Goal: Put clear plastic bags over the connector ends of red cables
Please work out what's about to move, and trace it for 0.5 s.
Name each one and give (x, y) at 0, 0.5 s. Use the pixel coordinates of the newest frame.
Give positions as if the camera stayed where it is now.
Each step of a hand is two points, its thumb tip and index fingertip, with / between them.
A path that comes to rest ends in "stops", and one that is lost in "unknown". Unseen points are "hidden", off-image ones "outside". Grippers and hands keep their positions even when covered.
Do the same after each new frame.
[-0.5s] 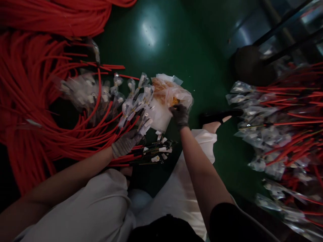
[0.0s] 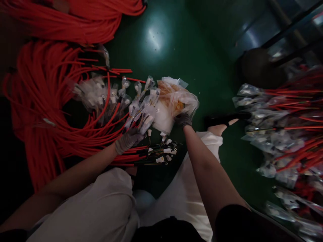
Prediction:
left hand: (146, 135)/(145, 134) (147, 128)/(144, 130)

